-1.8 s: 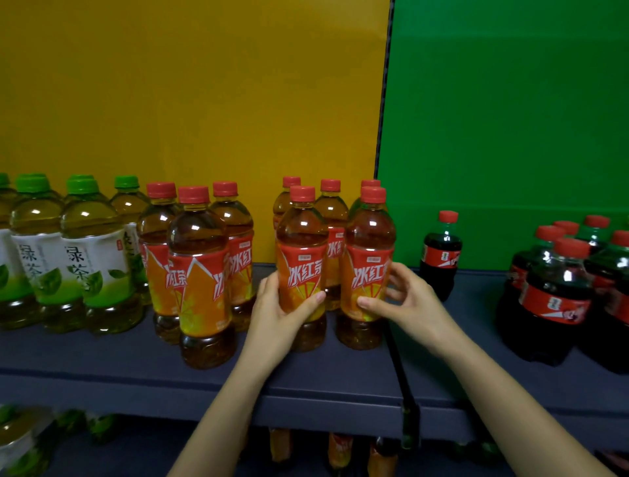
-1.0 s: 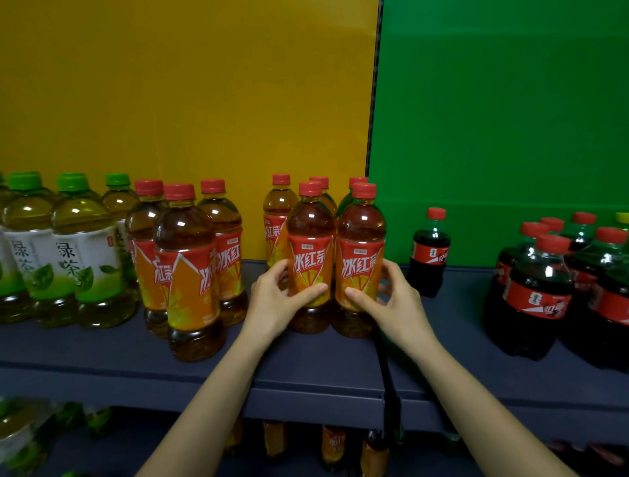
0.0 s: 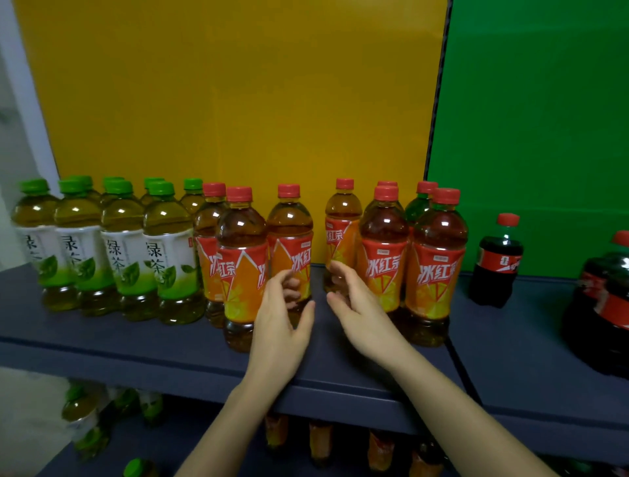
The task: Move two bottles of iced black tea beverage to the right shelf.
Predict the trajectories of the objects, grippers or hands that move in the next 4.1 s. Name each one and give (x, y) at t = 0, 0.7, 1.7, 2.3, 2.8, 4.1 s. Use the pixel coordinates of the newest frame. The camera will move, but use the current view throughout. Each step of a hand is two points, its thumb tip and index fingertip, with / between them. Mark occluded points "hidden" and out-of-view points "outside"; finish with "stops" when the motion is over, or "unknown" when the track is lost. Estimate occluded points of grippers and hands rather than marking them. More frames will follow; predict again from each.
iced black tea bottle: (290, 248) (292, 248) (297, 243) (298, 239) (290, 236) (295, 201)
iced black tea bottle: (342, 232) (340, 231) (339, 241) (337, 241) (336, 239) (328, 203)
iced black tea bottle: (242, 269) (242, 269) (242, 269) (242, 269) (242, 269) (315, 263)
iced black tea bottle: (209, 254) (209, 254) (209, 254) (209, 254) (209, 254) (233, 249)
left hand: (313, 300)/(295, 266) (304, 284)/(276, 258) (312, 274)/(276, 254) (308, 269)/(282, 247) (307, 281)/(281, 252) (236, 293)/(206, 267)
right hand: (326, 289)/(328, 254) (324, 259)/(358, 239) (315, 275)/(354, 255) (315, 274)/(358, 253) (315, 280)/(354, 250) (269, 306)/(308, 265)

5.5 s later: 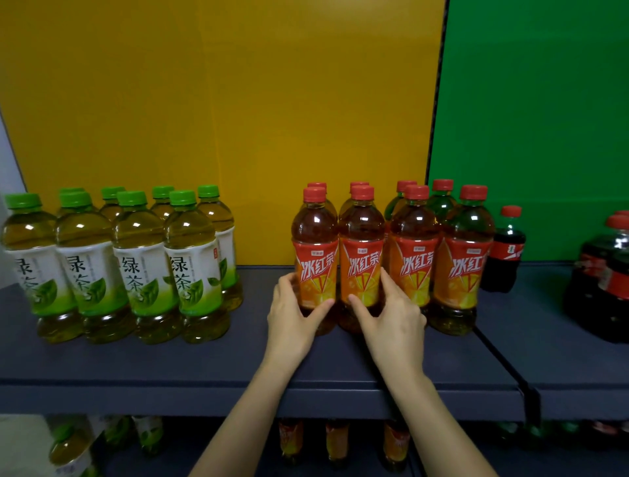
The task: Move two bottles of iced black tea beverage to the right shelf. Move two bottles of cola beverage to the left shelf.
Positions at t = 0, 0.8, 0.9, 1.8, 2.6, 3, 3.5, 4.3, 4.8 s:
small cola bottle: (504, 249) (504, 249) (504, 249) (504, 249) (491, 250) (486, 252) (487, 252) (512, 239) (512, 239)
small cola bottle: (615, 290) (615, 290) (615, 290) outside (559, 271) (531, 255) (526, 253) (524, 239) (524, 239)
small cola bottle: (594, 261) (594, 261) (594, 261) (594, 261) (594, 261) (594, 261) (594, 261) (595, 267) (585, 276)
left hand: (333, 298)/(301, 271) (345, 289)/(339, 274) (380, 294)/(376, 282) (553, 276)/(518, 248) (510, 271)/(482, 256) (508, 273)/(471, 255) (504, 272)/(470, 252) outside/(584, 266) (612, 305)/(581, 267)
right hand: (349, 294)/(383, 261) (432, 301)/(426, 290) (476, 302)/(467, 292) (620, 316)/outside (537, 296)/(550, 262) (511, 278)/(536, 253) (508, 280)/(530, 257) outside outside

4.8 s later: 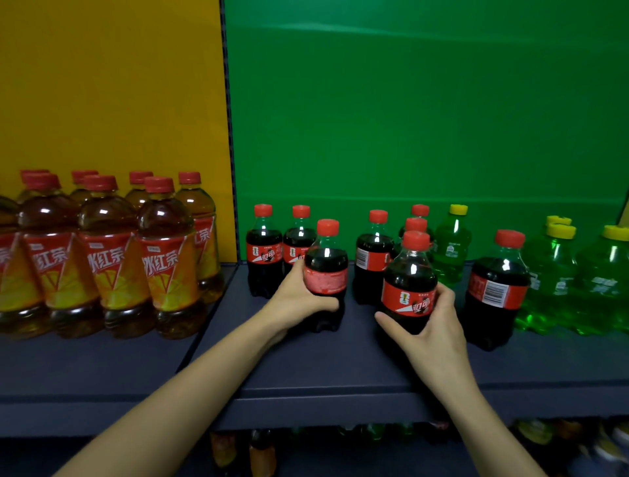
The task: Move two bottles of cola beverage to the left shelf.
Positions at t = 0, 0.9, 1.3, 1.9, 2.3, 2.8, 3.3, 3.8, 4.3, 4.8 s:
small cola bottle: (325, 275) (279, 281) (266, 276) (257, 269) stops
small cola bottle: (409, 294) (324, 275) (314, 272) (300, 269) stops
small cola bottle: (374, 257) (374, 257) (374, 257) (374, 257) (374, 257) (374, 257) (374, 253) (356, 255) (363, 252) (374, 252)
small cola bottle: (406, 246) (406, 246) (406, 246) (406, 246) (406, 246) (407, 267) (410, 262) (388, 259) (389, 254) (393, 254)
left hand: (336, 305)/(325, 266) (296, 311)/(265, 267) (283, 304)/(250, 263) (268, 294)/(248, 259) (259, 293)/(231, 251) (369, 293)/(356, 257) (386, 274)/(356, 253) (360, 279)/(334, 251) (364, 270)/(337, 250) (364, 271)/(337, 245)
right hand: (376, 315)/(421, 277) (305, 303)/(333, 255) (297, 301)/(319, 260) (282, 298)/(310, 258) (295, 292)/(318, 259) (382, 284)/(425, 246) (391, 286)/(425, 252) (374, 282)/(398, 246) (376, 274)/(403, 243) (384, 277)/(409, 243)

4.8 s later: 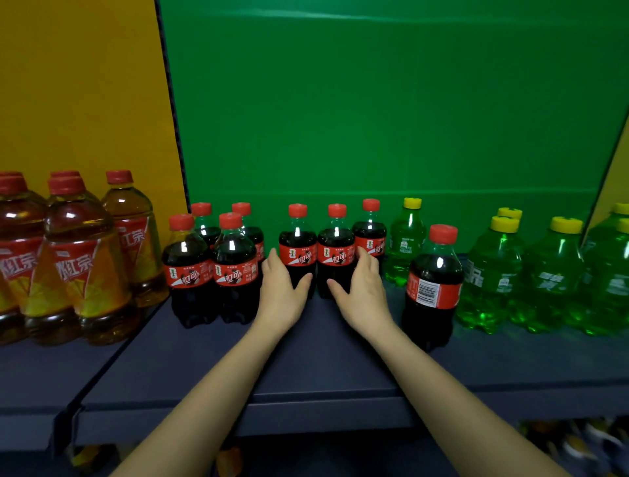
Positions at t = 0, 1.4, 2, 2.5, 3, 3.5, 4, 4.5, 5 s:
small cola bottle: (298, 252) (304, 232) stops
small cola bottle: (370, 240) (390, 237) (315, 279) (293, 285) (291, 285) (291, 279) (294, 272) stops
small cola bottle: (434, 287) (432, 288) (390, 290) (354, 283) (352, 282) (343, 276) (340, 272) stops
left hand: (308, 271)/(282, 244) (400, 200)/(386, 196) (333, 227)/(326, 215) (306, 242)/(303, 229) (309, 305)/(281, 253) (306, 308)/(279, 265) (304, 300)/(277, 255) (396, 286)/(392, 273) (439, 230)/(399, 210)
right hand: (328, 276)/(357, 240) (403, 314)/(437, 270) (366, 309)/(394, 266) (331, 303)/(361, 259) (329, 315)/(354, 269) (332, 312)/(352, 266) (332, 302)/(351, 262) (480, 279)/(500, 248) (482, 289)/(514, 244)

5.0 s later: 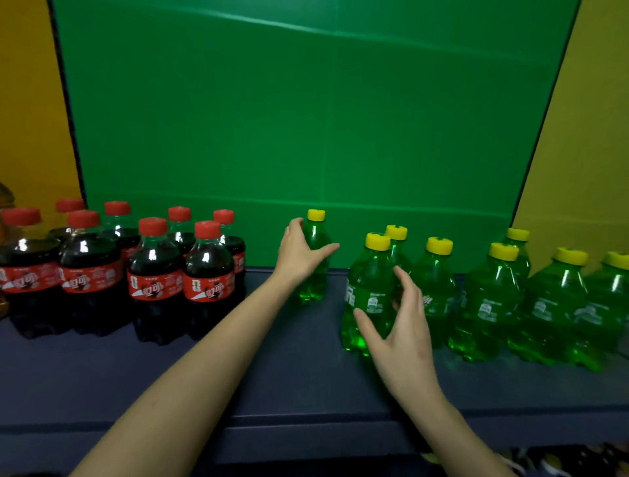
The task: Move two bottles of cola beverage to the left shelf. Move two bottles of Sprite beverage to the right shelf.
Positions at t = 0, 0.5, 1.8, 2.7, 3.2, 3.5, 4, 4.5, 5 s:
green Sprite bottle with yellow cap: (313, 257) (313, 263) (282, 266) (287, 264) (294, 263) (298, 246) stops
green Sprite bottle with yellow cap: (371, 294) (364, 291) (325, 267) (328, 266) (332, 264) (334, 255) stops
green Sprite bottle with yellow cap: (398, 258) (398, 258) (398, 258) (398, 258) (398, 258) (398, 258) (398, 258) (402, 275) (338, 282)
green Sprite bottle with yellow cap: (432, 292) (432, 292) (432, 292) (432, 292) (432, 292) (432, 292) (432, 292) (436, 301) (394, 293)
left hand: (337, 244)/(305, 221) (339, 250)/(314, 232) (304, 287)/(268, 258) (295, 288)/(275, 256) (299, 286)/(281, 257) (299, 285)/(278, 250) (401, 306)/(369, 258) (404, 303)/(382, 273) (347, 307)/(330, 271)
right hand: (352, 308)/(389, 262) (338, 307)/(384, 255) (310, 292)/(340, 262) (311, 292)/(344, 265) (316, 291)/(351, 265) (320, 295)/(354, 261) (415, 313)/(461, 272) (410, 318)/(458, 274) (377, 315)/(414, 264)

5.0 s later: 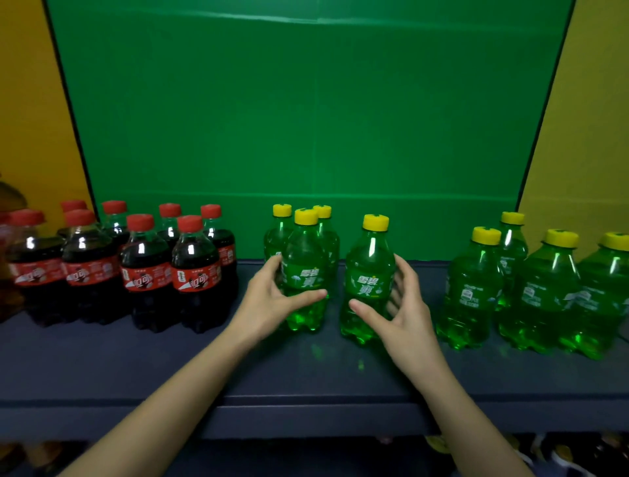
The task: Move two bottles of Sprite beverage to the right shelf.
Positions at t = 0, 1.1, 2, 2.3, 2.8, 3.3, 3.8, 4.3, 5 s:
green Sprite bottle with yellow cap: (305, 270) (271, 273) (281, 273) stops
green Sprite bottle with yellow cap: (370, 280) (318, 273) stops
green Sprite bottle with yellow cap: (473, 288) (473, 288) (468, 289) (456, 288) (430, 286) (380, 261) (369, 256) (389, 249) (389, 249)
green Sprite bottle with yellow cap: (543, 291) (543, 291) (544, 292) (534, 292) (500, 288) (421, 251) (406, 255) stops
green Sprite bottle with yellow cap: (509, 251) (509, 251) (509, 251) (509, 251) (509, 251) (509, 251) (509, 251) (509, 251) (499, 260)
left hand: (323, 295)/(308, 261) (281, 282)/(254, 247) (511, 317)/(457, 265) (486, 316)/(453, 271) (460, 317)/(424, 275) (403, 280)/(366, 254) (387, 273)/(353, 246) (439, 274)/(432, 252) (540, 275)/(475, 247)
right hand: (351, 303)/(389, 251) (318, 293)/(338, 257) (541, 308)/(578, 257) (535, 313)/(573, 259) (482, 309)/(501, 271) (403, 266)/(427, 239) (388, 275)/(415, 243) (494, 288)/(495, 257) (566, 330)/(569, 283)

